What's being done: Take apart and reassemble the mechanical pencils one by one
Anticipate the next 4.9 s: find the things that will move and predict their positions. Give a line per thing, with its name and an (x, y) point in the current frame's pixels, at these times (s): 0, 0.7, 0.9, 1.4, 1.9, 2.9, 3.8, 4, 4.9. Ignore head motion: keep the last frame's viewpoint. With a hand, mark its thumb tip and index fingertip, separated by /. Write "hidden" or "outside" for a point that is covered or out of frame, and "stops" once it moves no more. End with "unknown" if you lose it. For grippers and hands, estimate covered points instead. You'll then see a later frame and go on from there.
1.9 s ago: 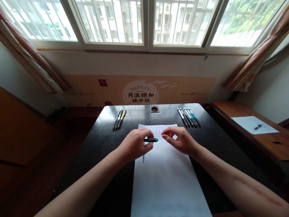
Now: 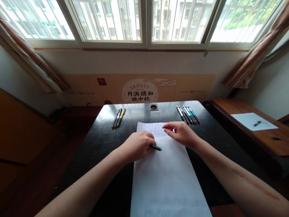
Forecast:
green and black pen barrel: (154, 147) (151, 141) (149, 137) (157, 147) (153, 145) (153, 141) (176, 124) (166, 132) (162, 142)
silver pen tip cone: (163, 129) (164, 136) (166, 135) (168, 141) (174, 143) hidden (174, 142) hidden hidden
left hand: (151, 148)/(155, 150) (150, 146)/(154, 141) (147, 141)/(150, 137) (154, 149)/(157, 150) (150, 149)/(154, 147) (147, 144)/(154, 141) (161, 151)/(163, 151) (159, 147)/(160, 151) (152, 144)/(152, 148)
right hand: (165, 131)/(162, 130) (167, 138)/(163, 140) (169, 137)/(164, 138) (171, 143)/(167, 145) (178, 144)/(171, 144) (161, 148)/(158, 141) (178, 127)/(177, 124) (171, 139)/(166, 139) (168, 158)/(164, 163)

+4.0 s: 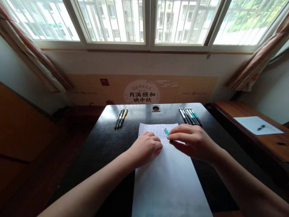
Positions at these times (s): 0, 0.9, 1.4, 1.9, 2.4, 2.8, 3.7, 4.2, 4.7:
green and black pen barrel: (168, 134) (163, 144) (165, 144) (166, 150) stops
left hand: (160, 149)/(161, 152) (153, 146)/(154, 149) (152, 149)/(157, 144) (154, 148)/(157, 143) (141, 129)/(146, 127) (142, 132)/(146, 130) (140, 129)/(145, 128) stops
right hand: (173, 141)/(168, 141) (170, 160)/(166, 165) (170, 161)/(167, 166) (169, 144)/(164, 145) (159, 149)/(157, 150) (159, 149)/(154, 146) (159, 148)/(157, 147) stops

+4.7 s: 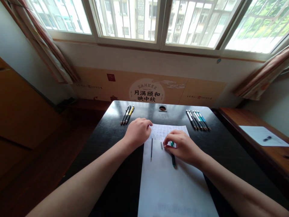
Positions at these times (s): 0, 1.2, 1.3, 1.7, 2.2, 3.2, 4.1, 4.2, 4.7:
left hand: (148, 127)/(152, 126) (144, 126)/(144, 130) (143, 125)/(143, 130) (144, 125)/(145, 130) (143, 127)/(146, 131) (147, 127)/(149, 133) (149, 129)/(151, 135) stops
right hand: (168, 147)/(165, 147) (185, 128)/(178, 128) (184, 128)/(178, 128) (179, 132)/(173, 130) (175, 135)/(171, 134) (175, 135)/(171, 135) (174, 135)/(171, 135) (174, 135)/(170, 135) (168, 140)/(165, 137)

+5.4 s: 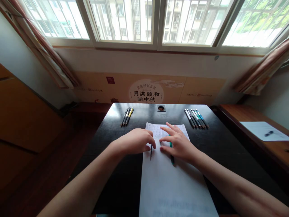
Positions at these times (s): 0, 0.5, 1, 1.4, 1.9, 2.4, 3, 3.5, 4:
green and black pen barrel: (172, 149) (172, 149) (172, 149) (172, 149) (172, 149) (172, 149) (172, 149) (172, 149) (172, 141)
thin pen refill: (151, 151) (154, 149) (160, 129) (162, 131) (162, 131) (165, 134) (169, 133) (183, 121) (185, 120)
small pen spring: (161, 145) (166, 136) (171, 130) (170, 132) (170, 132) hidden hidden hidden hidden
left hand: (149, 149)/(155, 150) (152, 147)/(152, 148) (155, 130)/(158, 129) (157, 131)/(158, 131) (157, 131)/(157, 132) (163, 136)/(163, 132) (167, 137)/(165, 132) (165, 141)/(171, 140) (168, 142)/(170, 142)
right hand: (162, 148)/(159, 144) (167, 140)/(165, 134) (174, 134)/(169, 129) (173, 135)/(170, 133) (173, 136)/(170, 134) (170, 137)/(169, 131) (173, 130)/(168, 130) (196, 114)/(191, 114) (197, 113)/(192, 113)

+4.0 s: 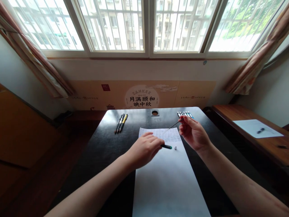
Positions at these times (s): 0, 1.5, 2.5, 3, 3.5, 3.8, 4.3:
green and black pen barrel: (164, 146) (161, 139) (159, 138) (155, 136) (149, 136) (159, 140) (160, 143)
silver pen tip cone: (175, 148) (175, 148) (175, 148) (175, 148) (175, 147) (169, 136) (167, 139)
left hand: (160, 147)/(163, 147) (159, 144)/(160, 149) (157, 142)/(159, 146) (157, 139)/(159, 140) (151, 133)/(154, 139) (159, 141)/(157, 149) (159, 145)/(157, 151)
right hand: (185, 117)/(181, 117) (169, 135)/(165, 133) (166, 135)/(162, 133) (172, 140)/(169, 136) (176, 148)/(174, 149) (170, 139)/(168, 137) (169, 143)/(167, 140)

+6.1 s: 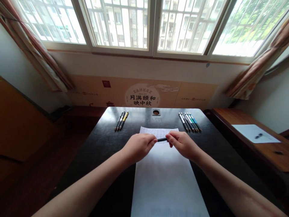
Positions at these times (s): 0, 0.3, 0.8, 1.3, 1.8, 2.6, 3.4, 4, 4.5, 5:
green and black pen barrel: (160, 140) (157, 141) (158, 141) (160, 139) (158, 138) (159, 137) (164, 130) (175, 131) (179, 130) (182, 130)
left hand: (157, 142)/(156, 144) (156, 143)/(154, 142) (157, 144)/(153, 146) (155, 141)/(153, 144) (154, 141)/(152, 142) (153, 138)/(153, 136) (148, 129)/(147, 118) (149, 142)/(152, 131) (149, 144)/(152, 134) (149, 150)/(151, 141)
right hand: (165, 136)/(170, 146) (165, 136)/(170, 147) (166, 135)/(171, 146) (167, 134)/(172, 144) (168, 133)/(172, 143) (167, 134)/(171, 144) (167, 143)/(166, 120) (173, 135)/(178, 112) (177, 133)/(181, 113) (179, 131)/(180, 114)

